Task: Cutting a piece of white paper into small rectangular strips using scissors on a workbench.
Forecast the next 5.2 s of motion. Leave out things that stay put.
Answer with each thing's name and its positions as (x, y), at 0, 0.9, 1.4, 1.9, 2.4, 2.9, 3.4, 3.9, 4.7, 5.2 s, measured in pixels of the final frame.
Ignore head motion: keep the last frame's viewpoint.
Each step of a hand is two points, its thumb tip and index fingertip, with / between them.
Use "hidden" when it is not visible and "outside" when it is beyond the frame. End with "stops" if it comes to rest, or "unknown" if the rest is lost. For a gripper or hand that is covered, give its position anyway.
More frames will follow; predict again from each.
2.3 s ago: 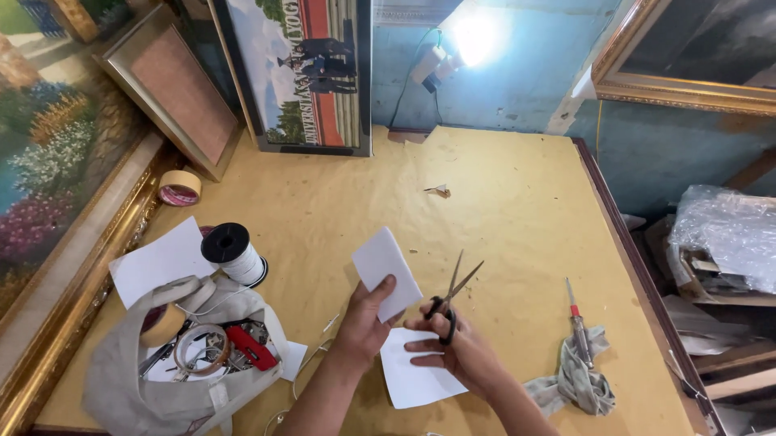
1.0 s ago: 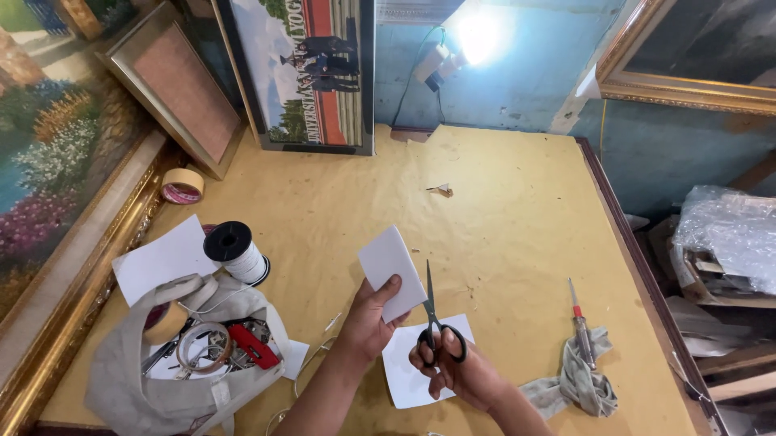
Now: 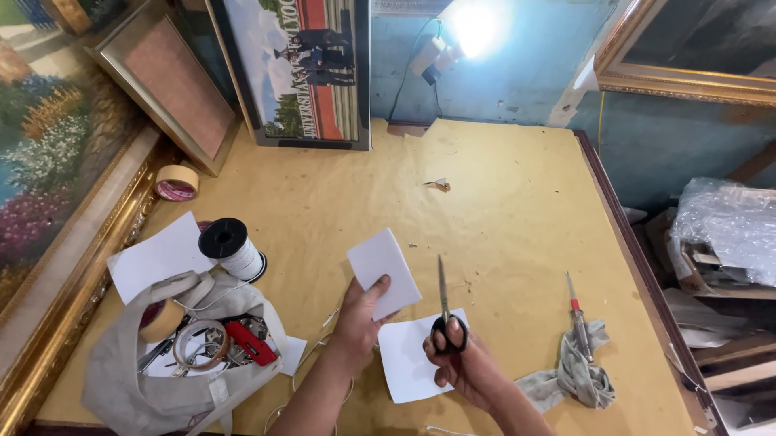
small black-handled scissors: (445, 312) (474, 306) (469, 297) (469, 300) (459, 307) (468, 295) (469, 287) (457, 294) (431, 331) (431, 320)
folded white paper stack: (384, 272) (348, 276) stops
white paper sheet: (420, 357) (418, 316) (422, 311) (428, 316) (424, 323) (426, 324) (427, 316) (417, 295) (374, 266) (393, 270)
left hand: (386, 277)/(381, 265) (408, 304)/(404, 306) (416, 307)/(418, 301) (416, 309)/(424, 303) (420, 311)/(418, 312) (421, 308)/(423, 301) (419, 301)/(415, 298) (407, 283)/(409, 280) (364, 264)/(365, 261) (382, 262)/(382, 253)
right hand: (452, 319)/(443, 346) (441, 321)/(473, 296) (443, 312)/(471, 296) (443, 320)/(463, 300) (433, 330)/(463, 306) (442, 313)/(463, 293) (446, 302)/(465, 284) (435, 316)/(456, 294) (455, 347)/(427, 378) (446, 333)/(432, 357)

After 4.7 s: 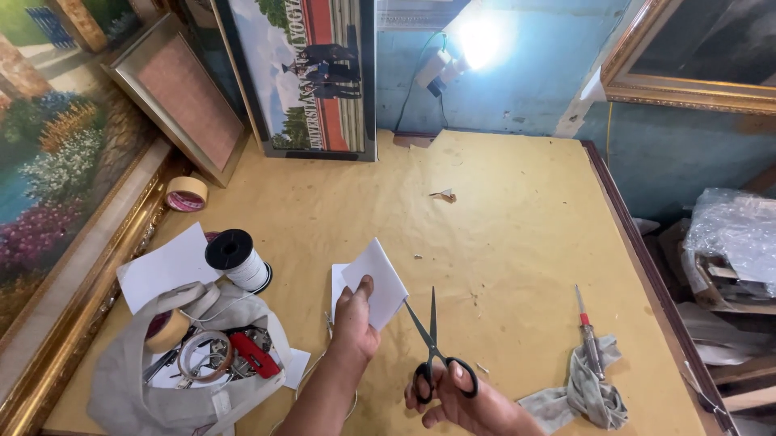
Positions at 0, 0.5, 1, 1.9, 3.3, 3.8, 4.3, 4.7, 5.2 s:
small black-handled scissors: (433, 349) (433, 337) (443, 330) (452, 345) (430, 352) (430, 344) (448, 340) (453, 334) (497, 313)
folded white paper stack: (339, 288) (339, 288) (339, 288) (339, 288) (339, 288) (339, 288) (350, 295) (354, 298) (422, 310)
white paper sheet: (375, 282) (393, 286) (406, 294) (376, 285) (375, 278) (390, 288) (352, 283) (356, 294) hidden
left hand: (367, 278)/(368, 275) (384, 277)/(385, 267) (398, 284)/(400, 273) (360, 292)/(362, 281) (375, 278)/(374, 271) (392, 293)/(387, 271) (349, 285)/(341, 279) (355, 301)/(326, 288) (417, 309)/(414, 293)
right hand: (457, 367)/(429, 397) (449, 351)/(434, 375) (458, 339)/(442, 371) (476, 366)/(419, 380) (446, 371)/(428, 397) (441, 357)/(437, 385) (460, 365)/(425, 375) (461, 348)/(433, 367) (483, 303)/(470, 293)

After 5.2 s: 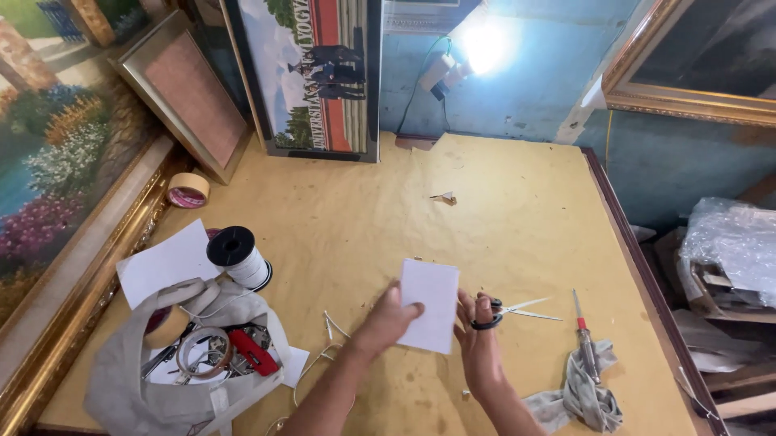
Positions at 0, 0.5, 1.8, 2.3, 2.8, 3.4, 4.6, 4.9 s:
small black-handled scissors: (500, 311) (469, 298) (487, 306) (438, 372) (382, 389) (306, 413) (311, 348) (312, 336)
folded white paper stack: (428, 305) (436, 336) (430, 298) (403, 337) (322, 360) (247, 371) (53, 408) (53, 407)
left hand: (420, 306)/(417, 290) (427, 337)/(431, 316) (432, 296)/(430, 284) (400, 338)/(409, 321) (315, 353)/(334, 333) (243, 363)/(273, 338) (32, 421)/(49, 393) (35, 419)/(55, 394)
right hand: (486, 301)/(473, 291) (460, 319)/(479, 295) (449, 322)/(446, 313) (439, 368)/(442, 380) (352, 382)/(345, 378) (277, 417)/(271, 410) (175, 326)/(157, 315) (187, 342)/(155, 316)

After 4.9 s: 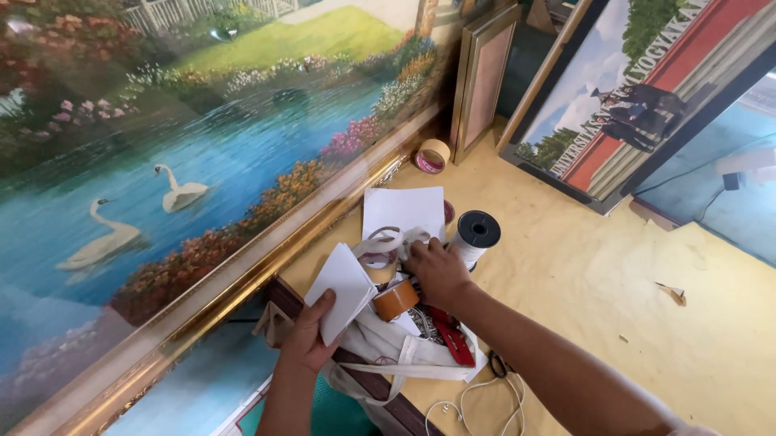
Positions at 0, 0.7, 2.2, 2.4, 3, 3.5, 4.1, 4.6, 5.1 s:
large black-handled scissors: hidden (526, 316) (557, 368) (600, 385) outside outside outside outside outside
folded white paper stack: (341, 292) (410, 299) (481, 312) (482, 313) outside outside (697, 371) (709, 388) (714, 389)
gray cloth tool bag: (398, 319) (396, 300) stops
left hand: (330, 294)/(330, 278) (408, 299)/(398, 284) (490, 312)/(469, 299) (494, 313)/(467, 297) outside/(704, 418) outside (710, 380)/(681, 355) (725, 392)/(698, 372) (733, 393)/(704, 371)
right hand: (422, 296)/(410, 259) (537, 332)/(527, 321) (560, 413)/(577, 344) (602, 413)/(626, 394) outside/(729, 429) outside outside outside outside

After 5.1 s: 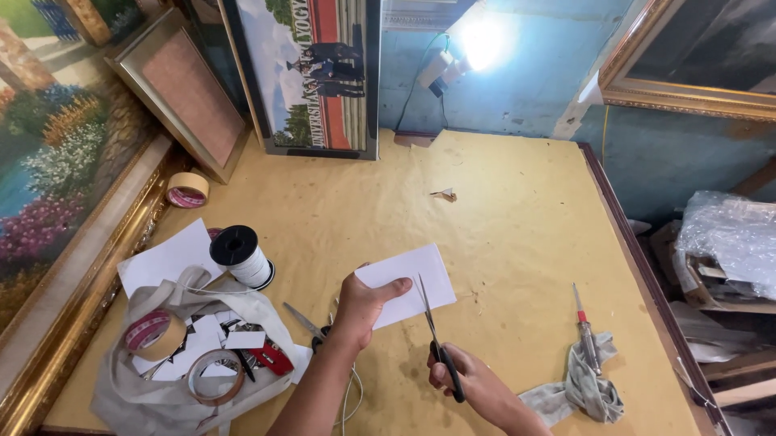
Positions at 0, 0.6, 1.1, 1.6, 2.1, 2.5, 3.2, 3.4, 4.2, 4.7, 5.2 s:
large black-handled scissors: (435, 339) (439, 345) (440, 342) (442, 341) (439, 340) (440, 341) (438, 343) (439, 343) (443, 344) (447, 345) (450, 349)
folded white paper stack: (404, 286) (407, 290) (412, 292) (411, 291) (411, 288) (412, 290) (410, 290) (411, 289) (421, 306) (426, 319) (431, 326)
left hand: (411, 283)/(397, 274) (415, 287)/(403, 277) (419, 289)/(407, 278) (418, 289)/(407, 277) (418, 286)/(407, 274) (420, 288)/(408, 275) (417, 288)/(405, 274) (418, 288)/(407, 274) (428, 306)/(420, 297) (434, 321)/(426, 312) (440, 328)/(425, 318)
right hand: (429, 362)/(431, 371) (430, 368)/(446, 377) (434, 358)/(433, 376) (435, 358)/(432, 372) (432, 356)/(432, 371) (435, 357)/(428, 369) (428, 358)/(445, 380) stops

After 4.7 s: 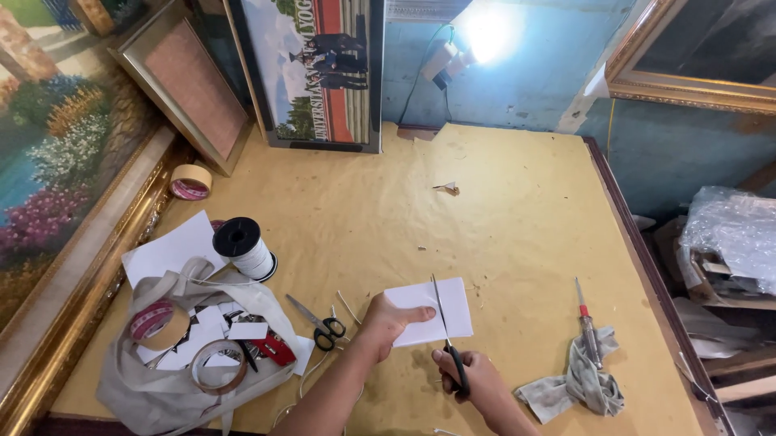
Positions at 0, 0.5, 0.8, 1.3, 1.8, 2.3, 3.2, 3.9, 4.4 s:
large black-handled scissors: (447, 338) (450, 341) (453, 342) (444, 344) (489, 313) (491, 304) (436, 338) stops
folded white paper stack: (427, 311) (432, 318) (435, 325) (404, 322) (429, 309) (445, 311) (426, 286) stops
left hand: (435, 314)/(427, 305) (440, 320)/(426, 311) (443, 328)/(429, 322) (423, 317)/(416, 311) (437, 299)/(439, 295) (442, 313)/(444, 304) (423, 288)/(423, 286) stops
right hand: (433, 351)/(444, 377) (438, 357)/(446, 376) (447, 364)/(452, 374) (432, 364)/(429, 370) (458, 331)/(467, 337) (461, 317)/(467, 321) (422, 352)/(432, 373) (423, 350)/(433, 374) (424, 356)/(443, 379)

